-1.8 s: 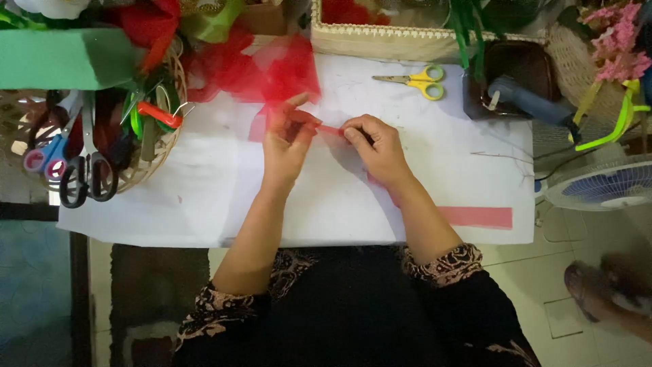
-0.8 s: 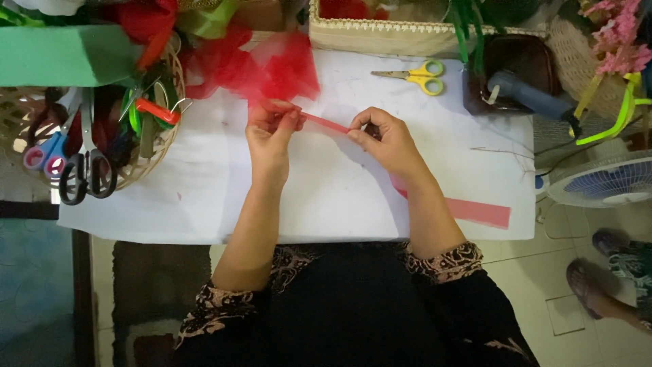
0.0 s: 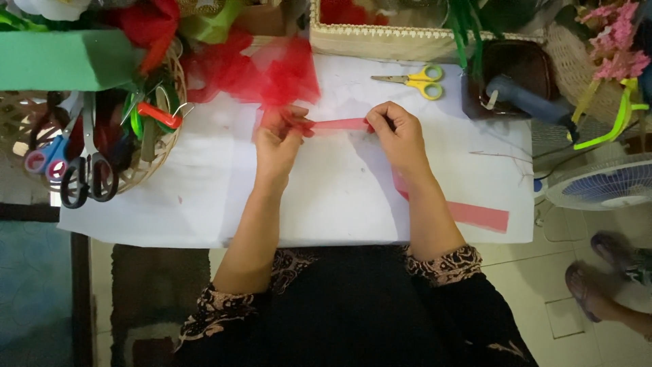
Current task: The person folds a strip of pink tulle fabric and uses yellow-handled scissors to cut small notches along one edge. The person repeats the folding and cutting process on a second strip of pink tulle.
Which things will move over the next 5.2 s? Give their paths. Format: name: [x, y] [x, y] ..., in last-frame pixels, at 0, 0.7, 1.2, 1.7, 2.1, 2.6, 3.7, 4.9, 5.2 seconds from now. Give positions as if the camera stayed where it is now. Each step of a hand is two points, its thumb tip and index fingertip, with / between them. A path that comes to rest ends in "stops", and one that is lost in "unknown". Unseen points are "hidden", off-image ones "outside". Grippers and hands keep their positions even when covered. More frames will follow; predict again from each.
pink tulle strip: [362, 124] [370, 142] [370, 139] [365, 133] [363, 132] [360, 135] [356, 140] [357, 130] [355, 133]
left hand: [300, 128]/[303, 114] [281, 110]/[282, 110] [261, 108]/[266, 105] [255, 140]/[226, 96] [230, 159]/[228, 170] [358, 153]/[372, 150] [326, 137]/[320, 142] [313, 120]/[304, 116] [294, 117]/[288, 115]
right hand: [372, 114]/[369, 123] [379, 115]/[364, 123] [374, 140]/[369, 125] [388, 123]/[380, 112] [396, 117]/[387, 112] [387, 123]/[382, 111] [383, 138]/[377, 126] [384, 128]/[382, 120] [379, 133]/[376, 126]

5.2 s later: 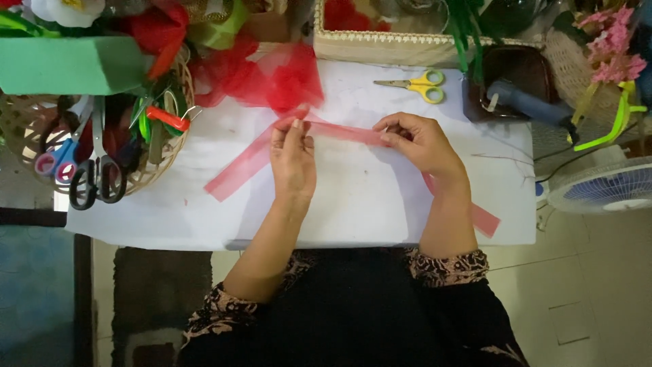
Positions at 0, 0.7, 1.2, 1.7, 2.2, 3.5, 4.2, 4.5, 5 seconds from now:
pink tulle strip: [359, 136] [354, 147] [351, 145] [348, 136] [357, 132] [366, 130] [364, 133] [363, 127] [369, 121]
left hand: [299, 121]/[293, 119] [280, 129]/[260, 119] [279, 126]/[257, 117] [280, 103]/[268, 90] [277, 103]/[270, 102] [279, 106]/[286, 92] [274, 104]/[280, 98] [276, 106]/[278, 98] [289, 116]/[284, 84]
right hand: [381, 136]/[378, 129] [336, 106]/[328, 106] [345, 120]/[338, 113] [355, 139]/[360, 135] [373, 134]/[375, 131] [383, 132]/[386, 115] [379, 137]/[377, 125] [375, 134]/[377, 127] [386, 129]/[387, 121]

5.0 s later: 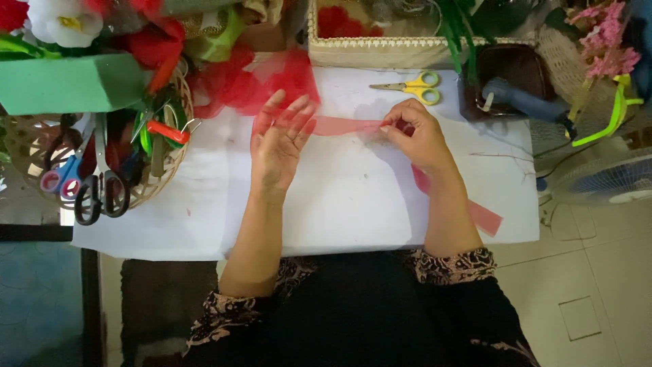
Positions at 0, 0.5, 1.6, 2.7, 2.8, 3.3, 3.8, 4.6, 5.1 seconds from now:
pink tulle strip: [365, 125] [365, 132] [363, 131] [359, 124] [359, 123] [363, 131] [362, 133] [362, 139] [369, 128]
left hand: [285, 124]/[279, 93] [278, 115]/[279, 108] [319, 133]/[288, 88] [293, 116]/[293, 98] [289, 115]/[288, 102] [284, 115]/[281, 101] [276, 116]/[272, 109] [343, 156]/[345, 133] [313, 144]/[309, 112]
right hand: [382, 132]/[383, 124] [384, 137]/[386, 133] [372, 135]/[372, 113] [369, 129]/[368, 129] [376, 126]/[373, 128] [377, 126]/[375, 126] [374, 130]/[375, 130] [367, 131]/[366, 130] [380, 124]/[377, 122]

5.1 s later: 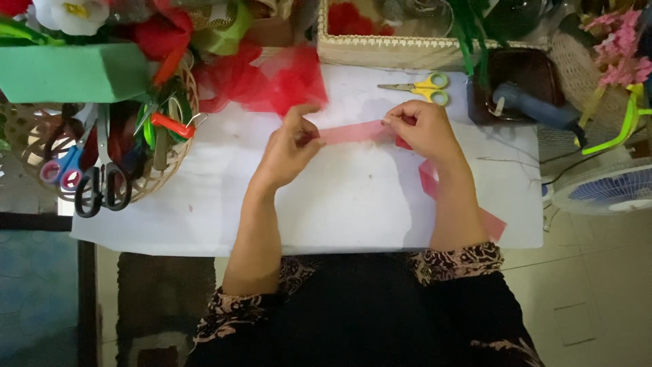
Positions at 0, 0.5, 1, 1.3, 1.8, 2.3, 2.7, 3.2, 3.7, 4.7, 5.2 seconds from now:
pink tulle strip: [377, 128] [374, 130] [372, 130] [370, 129] [380, 144] [370, 146] [367, 156] [355, 175] [356, 174] [339, 168] [330, 164]
left hand: [319, 143]/[317, 111] [302, 130]/[296, 106] [289, 118]/[291, 102] [279, 108]/[272, 84] [361, 136]/[363, 123] [312, 150]/[313, 147] [260, 173]/[261, 168] [224, 187]/[220, 186] [279, 183]/[273, 171] [253, 150]/[251, 153] [249, 145]/[250, 140]
right hand: [387, 125]/[385, 123] [385, 123]/[381, 124] [382, 126]/[381, 125] [378, 126]/[378, 125] [371, 128]/[369, 128] [373, 127]/[370, 111] [395, 141]/[391, 129] [405, 165]/[402, 158] [434, 190]/[434, 179] [420, 184]/[419, 170] [421, 188]/[419, 171]

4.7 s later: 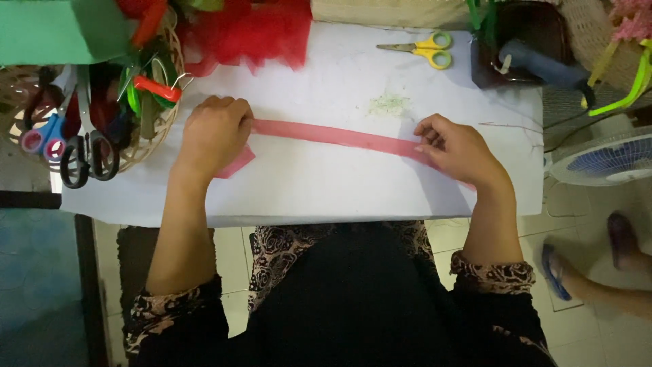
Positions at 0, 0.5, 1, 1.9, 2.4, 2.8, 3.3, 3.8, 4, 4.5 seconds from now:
pink tulle strip: [336, 136] [326, 131] [317, 119] [287, 109] [324, 74] [321, 73] [303, 75] [295, 64] stops
left hand: [245, 118]/[244, 121] [242, 113]/[242, 107] [276, 103]/[252, 63] [314, 91]/[324, 70] [282, 32]/[306, 17] [267, 37]/[290, 21] [287, 62]/[290, 82] [378, 86]/[385, 98] [367, 80]/[382, 92] [369, 94]/[374, 93]
right hand: [421, 151]/[420, 136] [421, 155]/[420, 138] [409, 130]/[406, 117] [376, 97]/[378, 72] [370, 104]/[368, 84] [402, 98]/[402, 81] [399, 90]/[392, 86] [392, 92]/[377, 67] [395, 85]/[380, 62] [383, 87]/[369, 62]

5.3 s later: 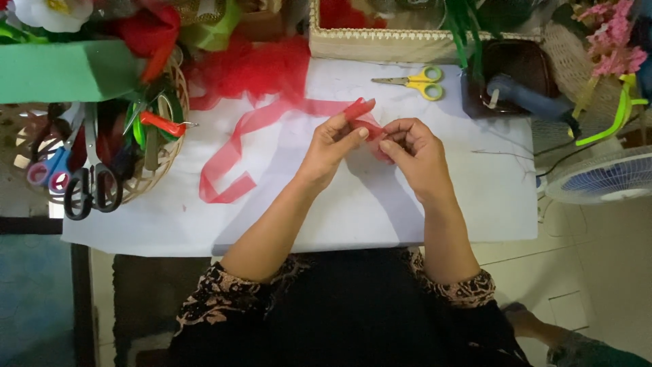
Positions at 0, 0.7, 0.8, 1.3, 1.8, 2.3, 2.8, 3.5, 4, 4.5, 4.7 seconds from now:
yellow-handled scissors: [416, 82] [416, 82] [416, 82] [416, 82] [416, 82] [416, 82] [416, 82] [416, 82] [410, 98] [434, 137] [448, 179]
left hand: [373, 128]/[375, 106] [324, 101]/[321, 76] [326, 101]/[323, 77] [340, 111]/[322, 112] [389, 161]/[409, 165] [380, 157]/[393, 147] [390, 168]/[391, 144] [385, 161]/[391, 145] [386, 165]/[381, 129] [380, 161]/[374, 130] [386, 167]/[377, 130]
right hand: [381, 144]/[384, 131] [410, 160]/[409, 150] [410, 161]/[409, 152] [413, 166]/[414, 155] [412, 169]/[417, 156] [417, 166]/[422, 153] [416, 170]/[421, 156] [436, 113]/[427, 92] [424, 111]/[419, 96] [442, 157]/[439, 133] [441, 201]/[437, 175]

